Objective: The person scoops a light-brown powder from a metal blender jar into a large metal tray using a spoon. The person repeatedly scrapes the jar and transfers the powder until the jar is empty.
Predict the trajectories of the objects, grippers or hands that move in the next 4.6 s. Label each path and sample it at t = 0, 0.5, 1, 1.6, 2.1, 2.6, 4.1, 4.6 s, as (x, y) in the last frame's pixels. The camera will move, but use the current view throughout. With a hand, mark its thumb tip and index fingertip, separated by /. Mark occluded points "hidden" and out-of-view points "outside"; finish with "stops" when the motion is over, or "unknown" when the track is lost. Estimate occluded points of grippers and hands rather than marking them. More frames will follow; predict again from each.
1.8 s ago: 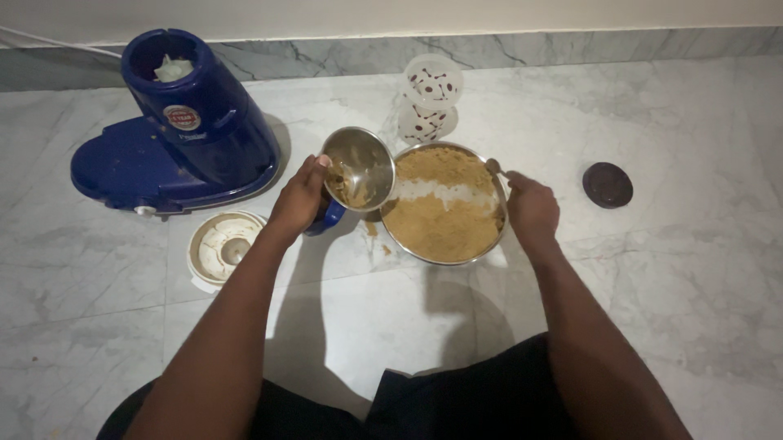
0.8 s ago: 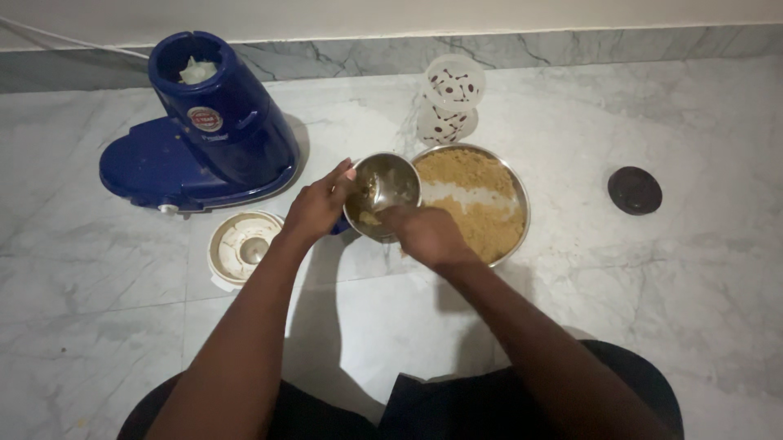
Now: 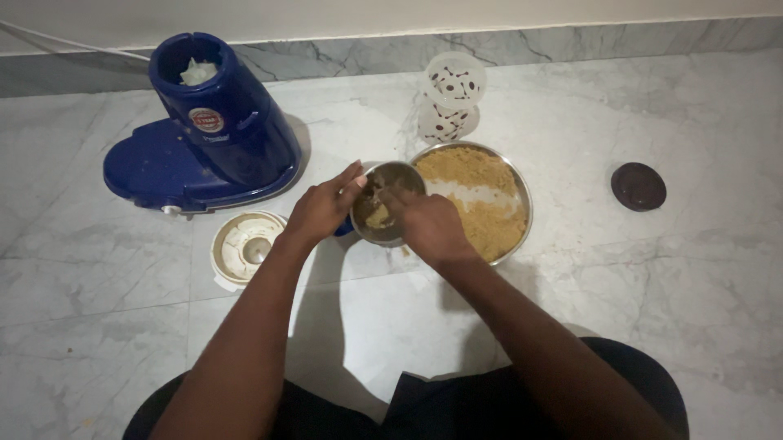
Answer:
steel blender jar with blue handle: (385, 203) (387, 204) (385, 203) (385, 201) (387, 202) (385, 203) (377, 177) (374, 175)
metal spoon: (388, 196) (389, 198) (396, 194) (395, 196) (392, 195) (394, 199) (517, 172) (517, 171)
left hand: (364, 179)/(358, 164) (365, 180)/(359, 165) (364, 179)/(358, 164) (361, 176)/(357, 161) (365, 179)/(358, 163) (364, 179)/(356, 165) (349, 165)/(336, 162) (343, 160)/(336, 156)
right hand: (400, 214)/(385, 191) (406, 216)/(395, 200) (409, 204)/(397, 192) (408, 212)/(395, 196) (410, 216)/(404, 210) (412, 218)/(402, 207) (542, 186)/(532, 175) (539, 190)/(535, 176)

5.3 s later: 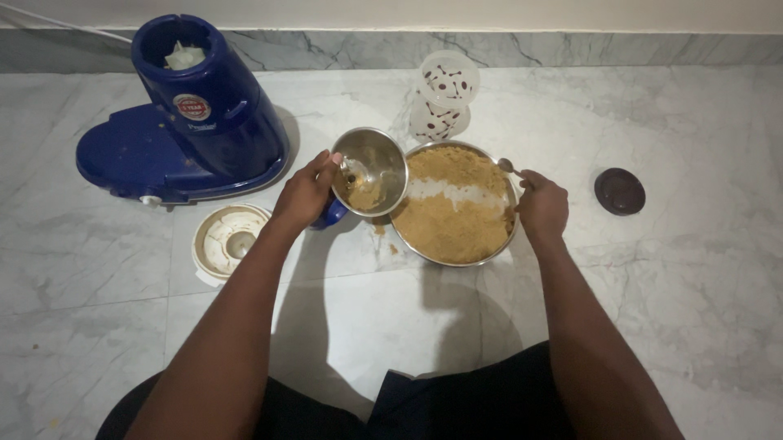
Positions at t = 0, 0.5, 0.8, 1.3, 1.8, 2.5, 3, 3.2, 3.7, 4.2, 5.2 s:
steel blender jar with blue handle: (366, 175) (370, 177) (372, 187) (376, 188) (374, 183) (371, 176) (370, 175) (372, 181) (372, 191) (372, 190) (379, 186)
metal spoon: (516, 172) (504, 142) (406, 183) (389, 194) (392, 201) (458, 162) (455, 176) (455, 141) (391, 197) (378, 198) (393, 198)
left hand: (338, 157)/(327, 153) (343, 159)/(332, 152) (348, 166)/(338, 155) (353, 169)/(340, 155) (350, 165)/(334, 155) (343, 157)/(329, 152) (342, 158)/(330, 153) (345, 162)/(332, 155) (347, 169)/(339, 157) (347, 168)/(340, 155) (356, 168)/(343, 154)
right hand: (531, 187)/(525, 173) (535, 157)/(526, 146) (442, 188)/(426, 179) (413, 211)/(397, 202) (422, 206)/(407, 199) (482, 178)/(474, 165) (460, 176)/(453, 164) (486, 157)/(474, 145) (411, 211)/(394, 206) (381, 225)/(373, 206) (423, 200)/(409, 196)

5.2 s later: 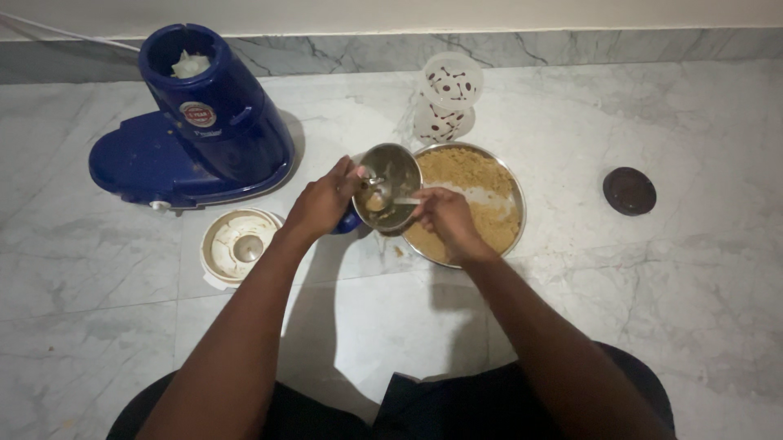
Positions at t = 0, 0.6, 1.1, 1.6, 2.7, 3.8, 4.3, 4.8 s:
steel blender jar with blue handle: (384, 188) (377, 180) (377, 178) (376, 179) (379, 191) (379, 186) (374, 177) (370, 173)
metal spoon: (399, 200) (421, 187) (441, 165) (467, 164) (405, 190) (389, 206) (410, 180) (467, 158)
left hand: (361, 170)/(348, 157) (348, 162)/(335, 156) (348, 162)/(334, 155) (348, 161)/(335, 154) (356, 172)/(343, 158) (353, 167)/(341, 160) (343, 172)/(335, 156) (337, 163)/(328, 153)
right hand: (429, 201)/(415, 197) (453, 183)/(441, 181) (477, 178)/(464, 167) (484, 180)/(475, 163) (421, 197)/(404, 188) (417, 207)/(403, 205) (447, 189)/(432, 186) (501, 170)/(487, 162)

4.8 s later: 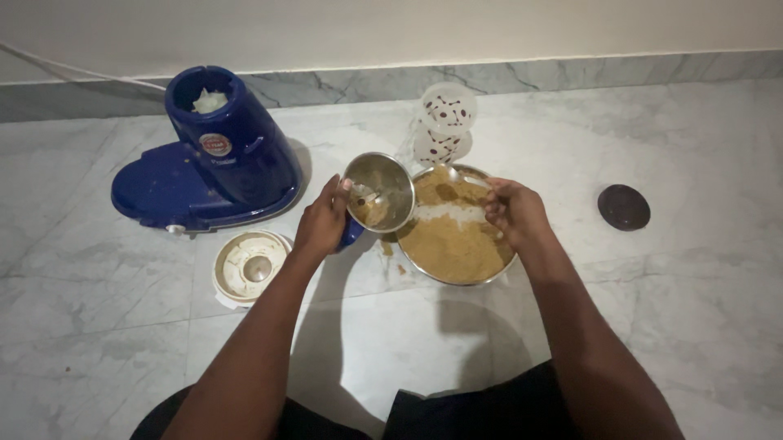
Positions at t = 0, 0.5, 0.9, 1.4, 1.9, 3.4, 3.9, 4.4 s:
steel blender jar with blue handle: (376, 196) (365, 184) (359, 179) (363, 178) (364, 177) (387, 207) (390, 214) (389, 200)
metal spoon: (469, 180) (486, 180) (489, 185) (490, 187) (491, 188) (408, 213) (403, 220) (393, 228)
left hand: (345, 186)/(336, 177) (347, 191)/(330, 171) (364, 196)/(319, 169) (373, 216)/(323, 162) (373, 216)/(325, 162) (371, 252)/(363, 171) (378, 256)/(373, 179) (379, 241)/(359, 170)
right hand: (501, 190)/(488, 183) (513, 190)/(502, 183) (515, 197)/(504, 190) (516, 199)/(503, 192) (516, 201)/(506, 191) (429, 225)/(414, 208) (406, 238)/(402, 219) (413, 236)/(399, 228)

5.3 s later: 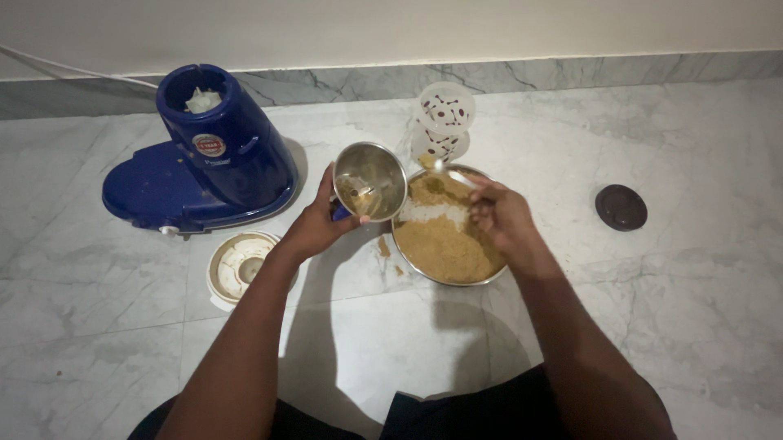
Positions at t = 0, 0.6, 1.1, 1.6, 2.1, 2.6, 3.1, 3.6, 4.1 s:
steel blender jar with blue handle: (368, 183) (369, 183) (370, 186) (370, 185) (368, 184) (369, 185) (373, 197) (379, 204) (383, 211)
metal spoon: (454, 175) (487, 188) (488, 190) (483, 207) (498, 210) (515, 202) (418, 195) (389, 208) (390, 216)
left hand: (366, 221)/(327, 161) (365, 222)/(328, 163) (366, 224)/(330, 163) (366, 225)/(328, 163) (366, 224)/(328, 161) (365, 225)/(328, 161) (365, 240)/(340, 166) (363, 244)/(350, 172) (364, 248)/(355, 177)
right hand: (483, 189)/(466, 182) (509, 204)/(502, 192) (506, 199)/(494, 190) (508, 205)/(498, 206) (515, 215)/(506, 213) (526, 204)/(523, 195) (452, 193)/(437, 192) (402, 224)/(389, 209) (383, 241)/(387, 222)

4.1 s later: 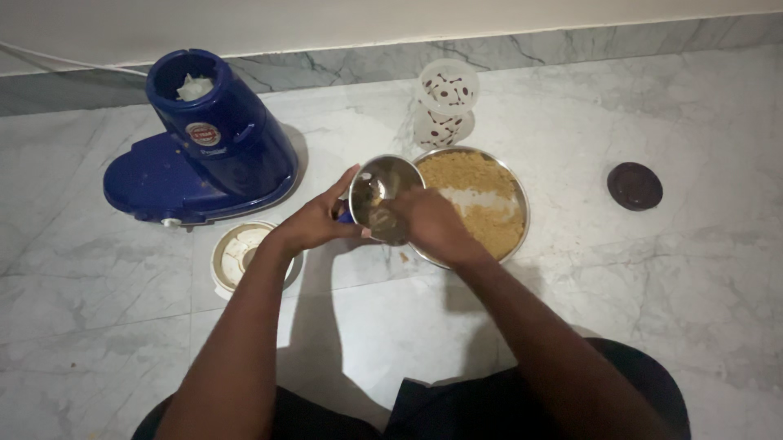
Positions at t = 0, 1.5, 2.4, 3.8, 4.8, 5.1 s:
steel blender jar with blue handle: (384, 199) (388, 205) (392, 209) (388, 192) (380, 177) (380, 177)
metal spoon: (391, 204) (393, 199) (412, 199) (404, 205) (501, 175) (499, 175)
left hand: (365, 238)/(355, 164) (365, 242)/(363, 165) (366, 248)/(368, 172) (374, 232)/(355, 157) (376, 218)/(338, 156) (376, 217)/(337, 156)
right hand: (385, 230)/(389, 210) (395, 220)/(386, 199) (418, 212)/(412, 190) (431, 207)/(420, 204) (522, 189)/(512, 179) (517, 186)/(506, 176)

